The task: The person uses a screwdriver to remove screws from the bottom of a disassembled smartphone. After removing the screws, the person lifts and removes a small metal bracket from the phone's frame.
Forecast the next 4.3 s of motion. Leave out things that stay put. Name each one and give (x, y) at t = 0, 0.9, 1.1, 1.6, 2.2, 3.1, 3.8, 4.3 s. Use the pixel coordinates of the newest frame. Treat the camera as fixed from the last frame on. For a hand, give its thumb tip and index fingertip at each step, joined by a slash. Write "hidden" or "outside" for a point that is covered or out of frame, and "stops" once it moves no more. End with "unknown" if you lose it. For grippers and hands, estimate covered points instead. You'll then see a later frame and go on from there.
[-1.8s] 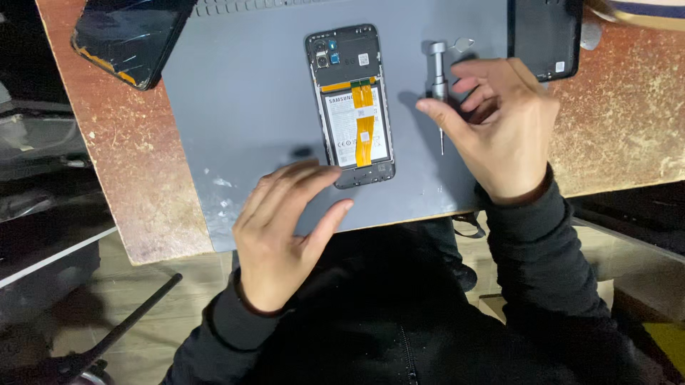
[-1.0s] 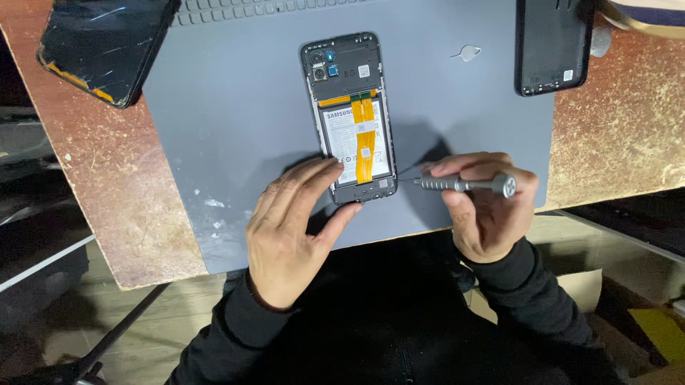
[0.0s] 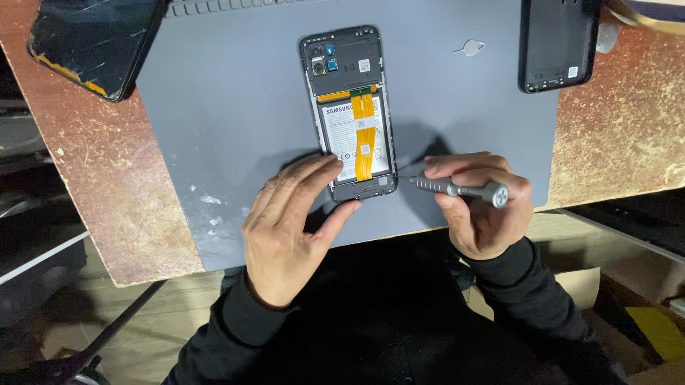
silver precision screwdriver: (452, 188) (444, 180) (440, 191) (446, 175) (440, 178) (438, 179) (442, 179) (454, 197)
right hand: (445, 194)/(463, 181) (425, 189)/(430, 167) (414, 198)/(421, 178) (432, 182)/(440, 156) (426, 185)/(434, 161) (418, 182)/(423, 163) (426, 180)/(440, 173) (443, 196)/(456, 187)

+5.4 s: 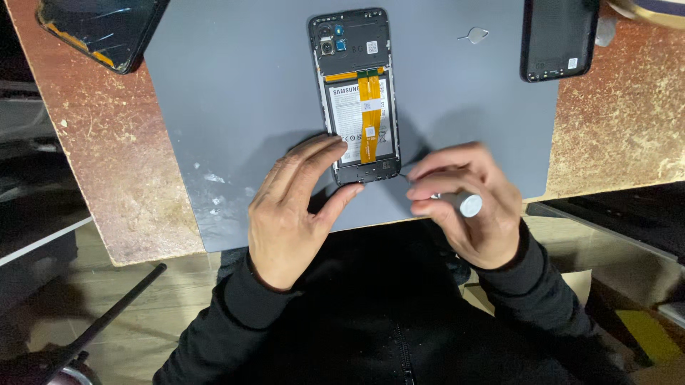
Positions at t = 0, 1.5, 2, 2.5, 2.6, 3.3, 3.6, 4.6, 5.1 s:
silver precision screwdriver: (442, 197) (444, 185) (442, 182) (439, 181) (438, 179) (439, 182) (444, 187) (439, 188) (436, 191)
right hand: (416, 203)/(416, 187) (431, 190)/(418, 177) (423, 189)/(427, 170) (416, 192)/(428, 165) (429, 187)/(417, 171) (418, 189)/(433, 163) (416, 194)/(425, 174) (425, 193)/(418, 184) (414, 191)/(413, 180)

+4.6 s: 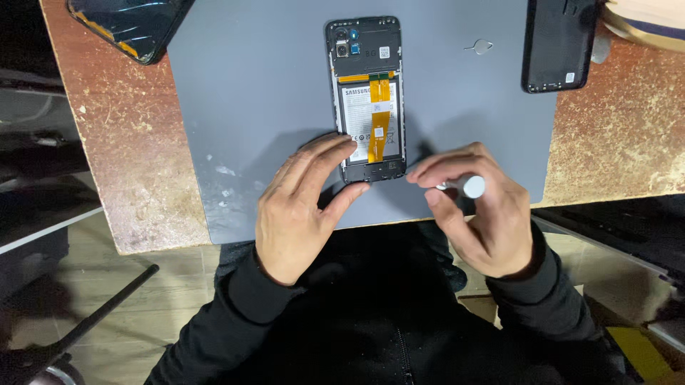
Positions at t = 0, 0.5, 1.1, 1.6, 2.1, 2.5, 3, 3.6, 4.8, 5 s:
silver precision screwdriver: (445, 185) (442, 189) (445, 185) (452, 178) (452, 183) (447, 183) (452, 174) (463, 172) (433, 174) (433, 174)
right hand: (431, 189)/(424, 181) (420, 188)/(419, 178) (432, 188)/(423, 179) (443, 186)/(431, 167) (452, 190)/(437, 175) (442, 192)/(433, 177) (435, 176)/(439, 164) (448, 171)/(451, 162) (417, 173)/(418, 163) (417, 174)/(415, 164)

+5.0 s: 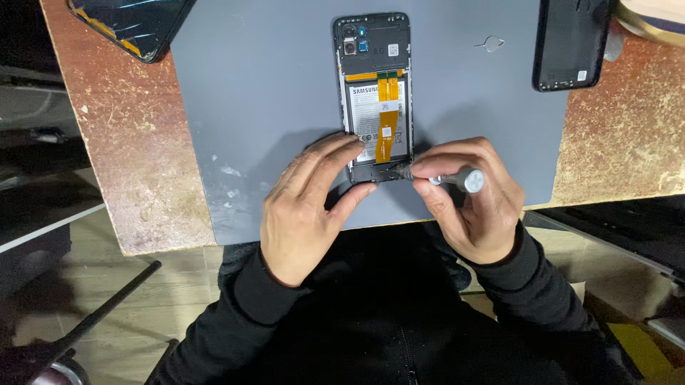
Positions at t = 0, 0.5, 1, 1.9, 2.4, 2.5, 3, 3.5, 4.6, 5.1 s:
silver precision screwdriver: (439, 178) (423, 186) (425, 186) (426, 171) (413, 187) (423, 172) (425, 169) (423, 179) (419, 172) (427, 170)
right hand: (423, 178)/(421, 167) (406, 194)/(407, 185) (397, 195)/(400, 181) (416, 178)/(423, 146) (390, 196)/(392, 178) (404, 181)/(409, 160) (414, 177)/(399, 161) (393, 187)/(403, 164) (401, 179)/(398, 165) (409, 176)/(410, 161)

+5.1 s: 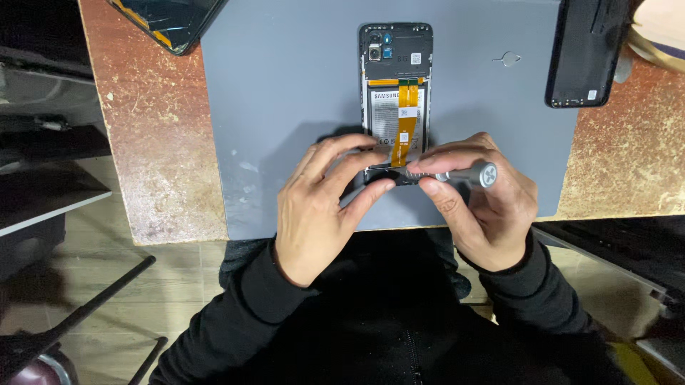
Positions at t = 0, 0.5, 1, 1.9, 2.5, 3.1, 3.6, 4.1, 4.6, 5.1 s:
silver precision screwdriver: (445, 175) (520, 150) (546, 157) (490, 177) (487, 175) (507, 164) (540, 134) (515, 169) (497, 188) (485, 191)
left hand: (391, 179)/(383, 157) (395, 113)/(385, 119) (392, 8)/(392, 9) (412, 156)/(415, 145) (412, 155)/(413, 144) (436, 165)/(434, 141) (402, 13)/(402, 12) (403, 8)/(396, 8) (420, 118)/(417, 101) (403, 150)/(408, 139)
right hand: (427, 180)/(429, 165) (497, 149)/(514, 142) (526, 157)/(539, 149) (470, 176)/(476, 165) (468, 173)/(473, 164) (486, 161)/(490, 151) (517, 131)/(528, 124) (497, 167)/(506, 162) (478, 185)/(487, 177) (468, 188)/(472, 181)

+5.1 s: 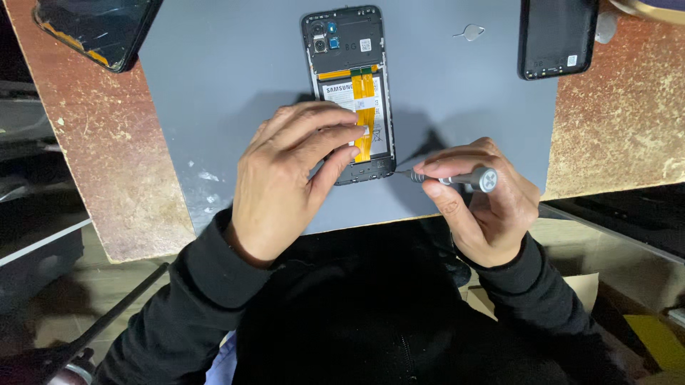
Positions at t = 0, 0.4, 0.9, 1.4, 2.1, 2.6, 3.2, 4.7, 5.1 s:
silver precision screwdriver: (446, 180) (437, 182) (450, 167) (435, 179) (433, 182) (437, 177) (459, 172) (456, 76) (408, 184)
left hand: (357, 145)/(361, 133) (361, 145)/(364, 131) (367, 149)/(370, 132) (374, 156)/(376, 144) (375, 159)/(374, 144) (375, 161)/(374, 145) (377, 162)/(377, 142) outside/(318, 7) (347, 170)/(326, 103)
right hand: (429, 178)/(433, 170) (422, 183)/(422, 165) (436, 170)/(439, 152) (422, 181)/(423, 165) (420, 184)/(422, 171) (417, 183)/(423, 168) (444, 173)/(449, 161) (430, 83)/(440, 69) (389, 187)/(395, 170)

